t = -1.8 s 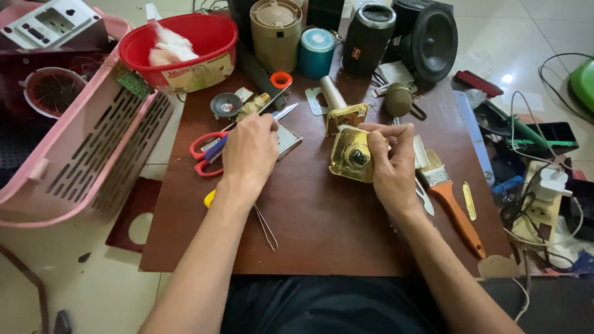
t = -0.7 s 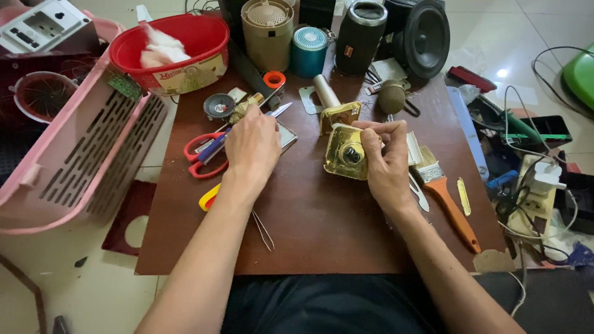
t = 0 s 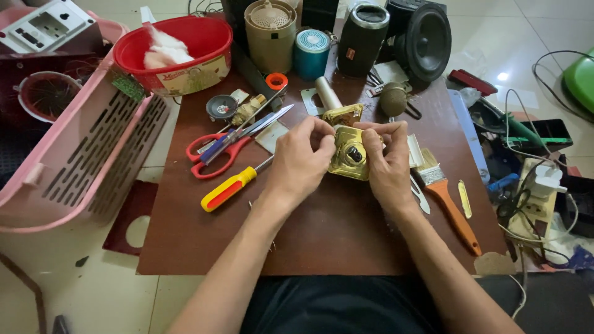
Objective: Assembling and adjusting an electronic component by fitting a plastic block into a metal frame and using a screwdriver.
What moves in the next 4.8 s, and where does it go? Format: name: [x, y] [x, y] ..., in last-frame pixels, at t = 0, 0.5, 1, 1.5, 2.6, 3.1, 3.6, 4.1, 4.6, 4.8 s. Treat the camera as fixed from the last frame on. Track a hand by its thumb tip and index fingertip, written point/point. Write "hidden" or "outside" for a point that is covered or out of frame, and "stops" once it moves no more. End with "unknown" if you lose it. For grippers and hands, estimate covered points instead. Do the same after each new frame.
yellow and red screwdriver: [240, 181] [240, 181] [240, 181] [240, 181] [240, 181] [240, 181] [240, 181] [240, 181] [247, 176] [254, 177]
left hand: [330, 138]/[333, 134] [334, 137]/[336, 128] [331, 133]/[333, 130] [336, 134]/[338, 130] [332, 136]/[332, 133] [330, 133]/[331, 133] [334, 136]/[331, 135] [322, 139]/[328, 132] [258, 189]/[243, 172] [267, 181]/[258, 170]

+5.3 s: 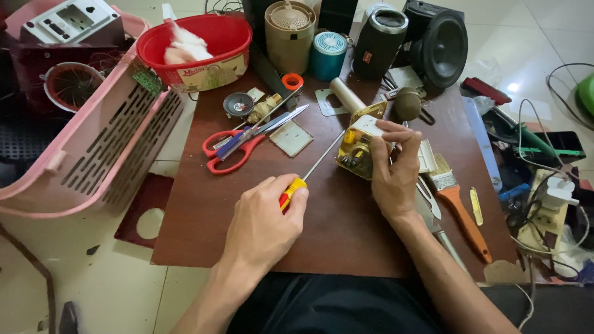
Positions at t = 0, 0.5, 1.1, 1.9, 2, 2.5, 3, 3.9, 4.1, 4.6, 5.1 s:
yellow and red screwdriver: [294, 188] [294, 185] [286, 184] [291, 190] [290, 189] [297, 195] [290, 189] [283, 190] [282, 187] stops
left hand: [304, 191]/[301, 180] [303, 188]/[298, 175] [286, 168]/[299, 187] [290, 184]/[301, 186] [298, 189]/[303, 176] [294, 189]/[306, 196] [290, 178]/[299, 185] [286, 199]/[285, 176] [284, 186]/[290, 181] [289, 184]/[295, 182] [285, 179]/[289, 201]
right hand: [378, 136]/[388, 139] [373, 138]/[386, 138] [368, 139]/[380, 140] [365, 143]/[378, 142] [366, 143]/[380, 142] [366, 143]/[379, 142] [367, 143]/[380, 143] [341, 135]/[367, 136] [342, 137]/[354, 119] stops

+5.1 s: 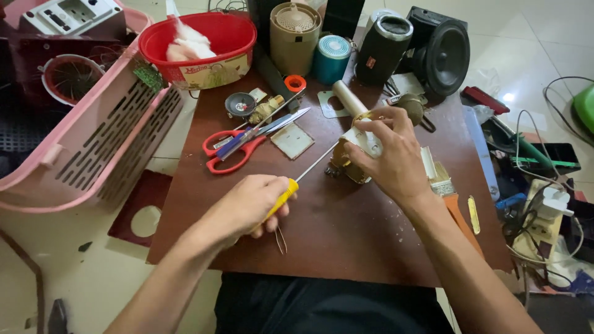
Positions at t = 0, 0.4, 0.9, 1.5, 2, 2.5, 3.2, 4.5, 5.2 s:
left hand: [288, 183]/[290, 205] [282, 178]/[304, 191] [293, 184]/[306, 177] [298, 193]/[316, 168] [283, 188]/[311, 165] [298, 177]/[312, 179] [304, 194]/[315, 178] [290, 192]/[308, 168] [301, 196]/[303, 179]

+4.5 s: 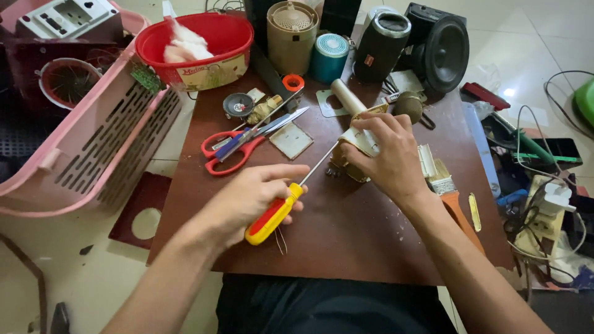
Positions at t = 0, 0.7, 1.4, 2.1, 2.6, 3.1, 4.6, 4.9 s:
left hand: [288, 193]/[306, 168] [299, 196]/[301, 179] [291, 180]/[309, 181] [296, 187]/[311, 179] [285, 195]/[306, 171] [291, 204]/[297, 179] [301, 203]/[307, 177] [301, 205]/[309, 176]

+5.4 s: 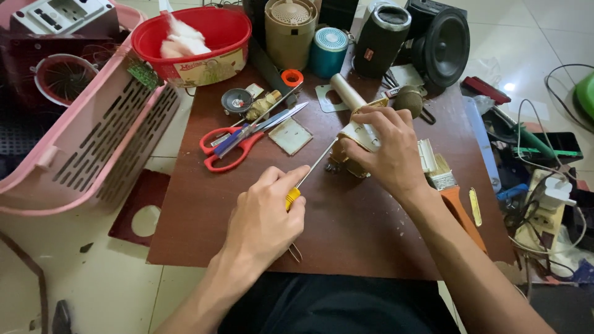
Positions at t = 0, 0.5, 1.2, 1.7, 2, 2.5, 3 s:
left hand: [299, 202]/[309, 173] [300, 201]/[309, 172] [301, 201]/[311, 170] [302, 201]/[311, 170] [301, 200]/[310, 172] [298, 192]/[308, 169] [313, 201]/[297, 178]

